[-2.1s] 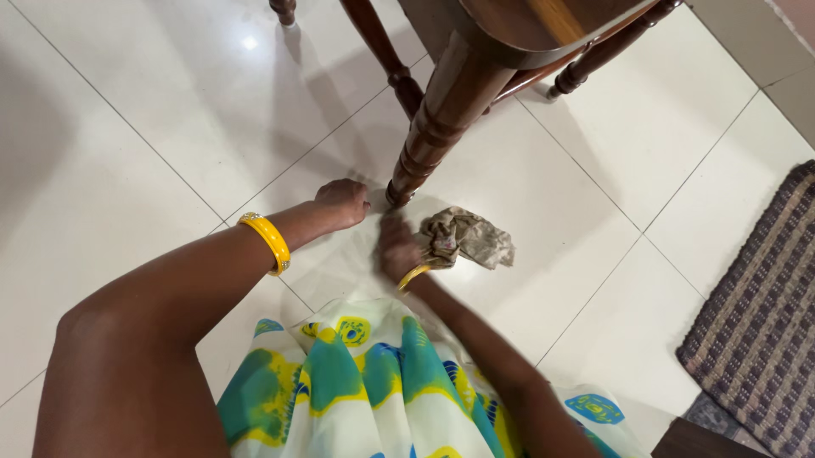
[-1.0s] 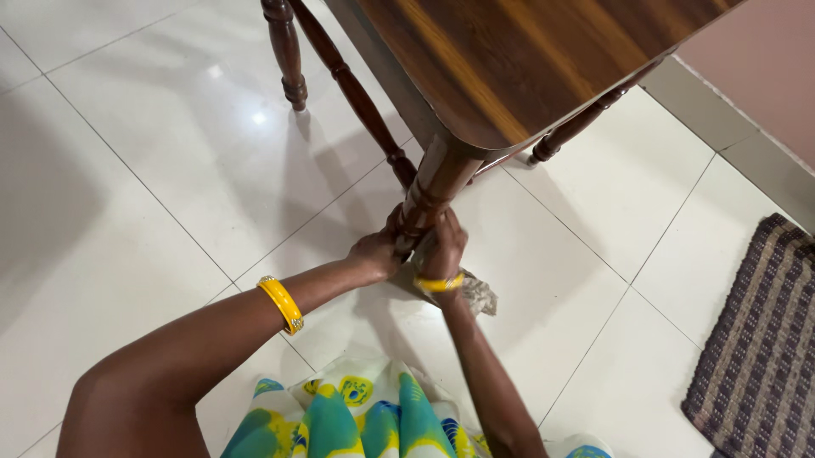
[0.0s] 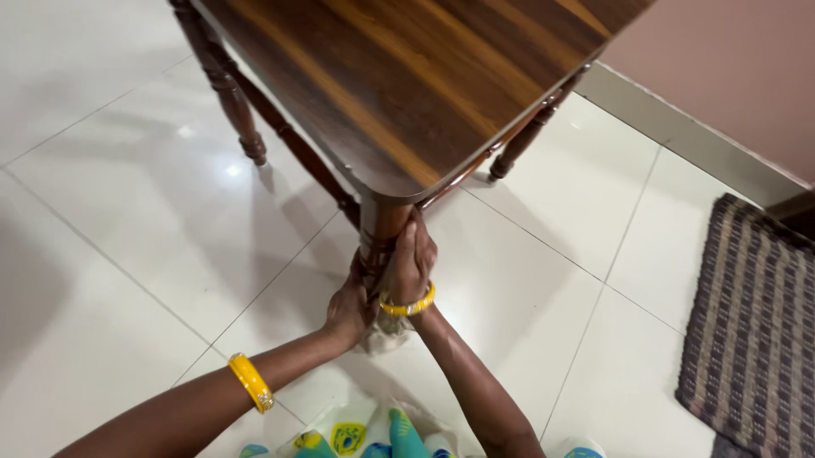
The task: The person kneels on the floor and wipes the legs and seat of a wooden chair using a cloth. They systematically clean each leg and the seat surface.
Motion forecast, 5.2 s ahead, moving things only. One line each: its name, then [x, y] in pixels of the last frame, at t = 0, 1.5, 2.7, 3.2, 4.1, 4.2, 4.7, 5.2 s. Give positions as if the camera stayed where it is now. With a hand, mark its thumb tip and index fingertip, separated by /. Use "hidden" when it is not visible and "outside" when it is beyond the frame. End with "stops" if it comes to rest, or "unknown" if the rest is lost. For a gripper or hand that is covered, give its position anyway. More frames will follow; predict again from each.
beige cleaning cloth: [390, 326] [456, 257] [375, 286] [359, 98] [439, 172] [483, 113] [270, 97] [387, 355]
left hand: [381, 295]/[358, 249] [420, 227]/[433, 234] [310, 236]/[319, 235] [238, 215]/[267, 191] [260, 237]/[288, 227] [265, 246]/[283, 230] [272, 231]/[296, 225] [287, 221]/[295, 199]
right hand: [409, 233]/[410, 207] [487, 236]/[488, 231] [397, 275]/[415, 241] [366, 149]/[359, 139] [517, 79]/[495, 45] outside [318, 144]/[257, 93] [356, 296]/[331, 282]

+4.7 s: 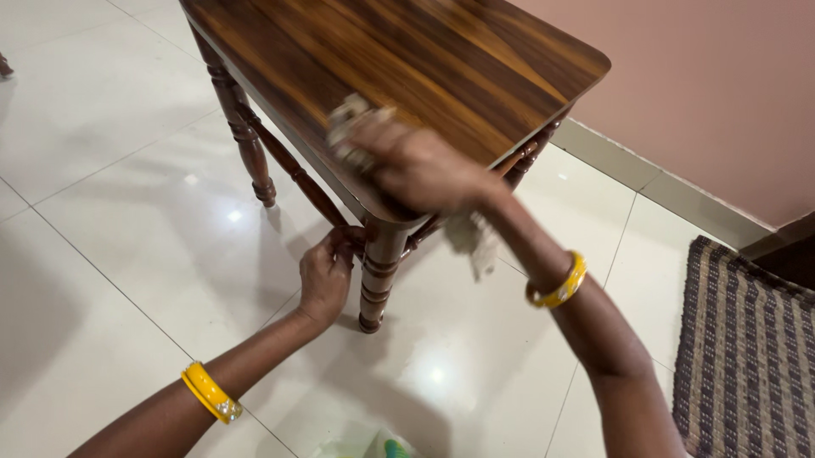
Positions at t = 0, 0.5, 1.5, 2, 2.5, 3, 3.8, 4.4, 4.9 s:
beige cleaning cloth: [359, 137] [428, 352] [428, 329] [463, 311] [422, 302] [410, 312] [424, 322] [441, 336] [446, 343]
left hand: [345, 239]/[363, 237] [354, 235]/[361, 219] [373, 241]/[382, 237] [405, 234]/[400, 213] [397, 248]/[405, 247] [406, 245]/[416, 239] [421, 247]/[435, 250] [447, 285]/[454, 258] [465, 292]/[463, 253]
right hand: [391, 171]/[353, 133] [406, 298]/[387, 282] [426, 265]/[418, 246] [488, 278]/[491, 258] [448, 233]/[442, 218] [436, 280]/[435, 264] [448, 271]/[438, 267] [463, 310]/[460, 301] [459, 303]/[456, 297]

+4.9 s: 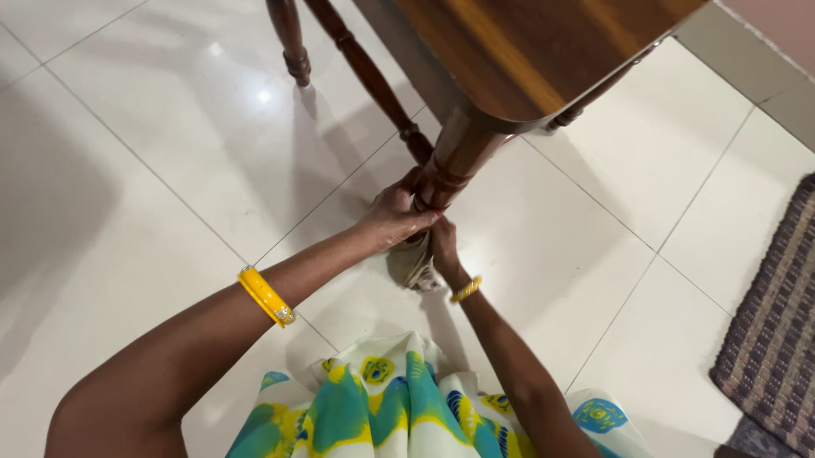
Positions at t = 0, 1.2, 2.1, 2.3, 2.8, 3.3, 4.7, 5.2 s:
beige cleaning cloth: [415, 263] [497, 133] [512, 85] [470, 113] [433, 205] [407, 228] [600, 175] [420, 299]
wooden chair with striped seat: [509, 51] [509, 51] [509, 51] [509, 51] [509, 51] outside outside [431, 1]
left hand: [438, 218]/[433, 171] [350, 248]/[337, 218] [385, 295]/[347, 230] [372, 256]/[336, 196] [358, 242]/[277, 154] [146, 3]/[174, 17] [468, 24]/[404, 5] [341, 190]/[334, 157]
right hand: [426, 221]/[422, 214] [467, 93]/[468, 70] [540, 59]/[535, 53] [500, 83]/[491, 83] [477, 178]/[470, 155] [495, 109]/[465, 136] [708, 85]/[644, 104] [432, 203]/[425, 162]

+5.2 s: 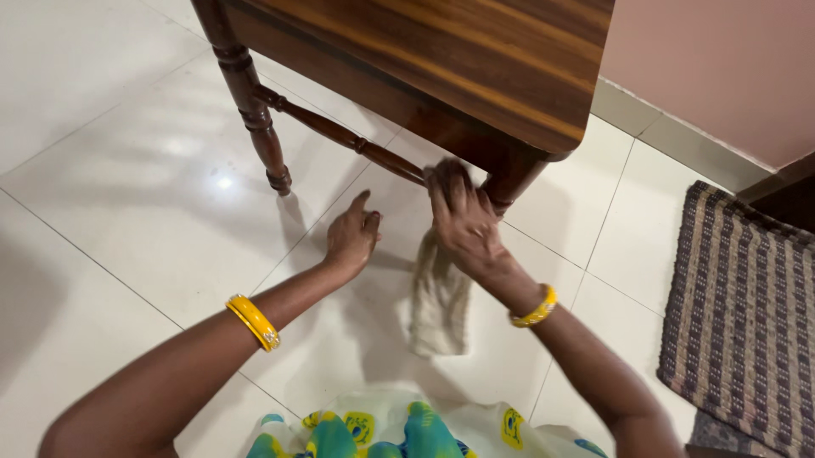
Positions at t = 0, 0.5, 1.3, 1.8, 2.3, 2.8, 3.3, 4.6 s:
beige cleaning cloth: [441, 290] [451, 227] [417, 243] [295, 213] [274, 205] [293, 198] [275, 199] [453, 256]
left hand: [375, 213]/[369, 191] [384, 241]/[385, 237] [388, 248]/[387, 239] [295, 251]/[300, 248] [264, 242]/[271, 239] [283, 247]/[288, 245] [296, 242]/[301, 239] [402, 275]/[405, 278]
right hand: [446, 215]/[438, 182] [436, 202]/[451, 194] [423, 202]/[429, 176] [263, 145]/[274, 123] [239, 138]/[251, 124] [278, 133]/[280, 120] [258, 138]/[251, 111] [492, 268]/[490, 259]

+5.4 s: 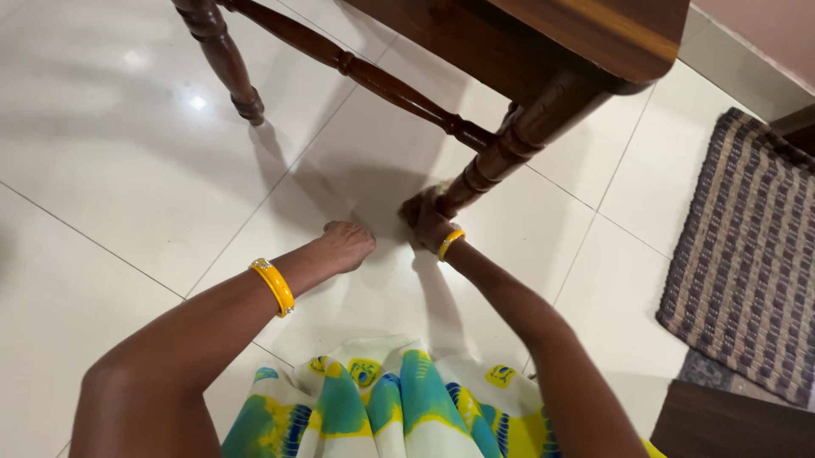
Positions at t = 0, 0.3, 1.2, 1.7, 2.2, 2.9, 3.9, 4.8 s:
beige cleaning cloth: [415, 210] [422, 215] [416, 236] [410, 219] [415, 191] [384, 189] [505, 160] [281, 135]
wooden chair with striped seat: [490, 32] [490, 32] [490, 32] [490, 32] [490, 32] outside outside outside
left hand: [347, 250]/[351, 250] [347, 252]/[349, 254] [341, 262]/[345, 264] [349, 158]/[319, 120] [321, 143]/[345, 86] [221, 67]/[156, 65] [309, 56]/[313, 68] [224, 82]/[228, 68]
right hand: [425, 232]/[410, 209] [432, 243]/[429, 236] [415, 250]/[409, 236] [444, 237]/[435, 218] [454, 194]/[442, 169] [416, 133]/[418, 74] [575, 101]/[586, 57] [332, 68]/[314, 27]

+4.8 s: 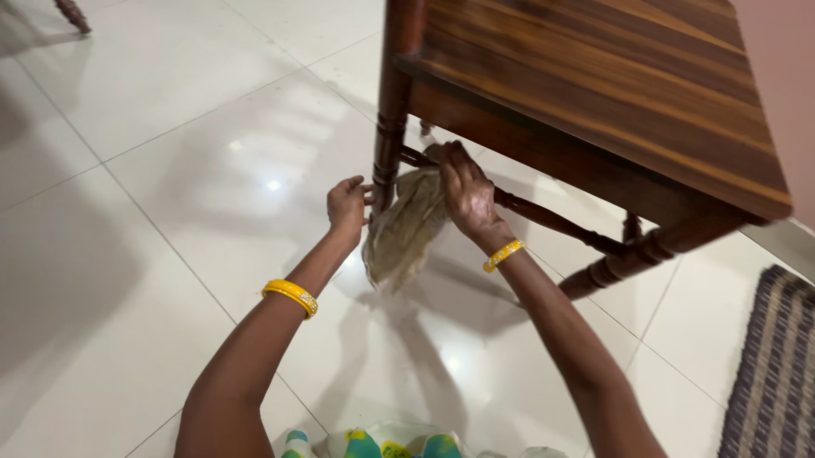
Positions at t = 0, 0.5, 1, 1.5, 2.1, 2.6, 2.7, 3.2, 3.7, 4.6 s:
beige cleaning cloth: [407, 223] [418, 183] [434, 177] [405, 195] [360, 194] [376, 193] [390, 191] [392, 189] [375, 149] [374, 173]
left hand: [361, 188]/[362, 178] [376, 174]/[370, 167] [395, 169]/[385, 167] [359, 209]/[354, 205] [339, 198]/[339, 195] [335, 192]/[334, 186] [333, 191]/[331, 184] [358, 165]/[354, 152] [347, 157]/[367, 155] [332, 163]/[344, 161]
right hand: [448, 179]/[443, 154] [430, 154]/[428, 153] [446, 152]/[443, 138] [413, 182]/[404, 160] [372, 144]/[376, 135] [399, 168]/[400, 145] [405, 165]/[418, 138] [417, 133]/[416, 115] [374, 154]/[395, 125] [376, 123]/[367, 107]

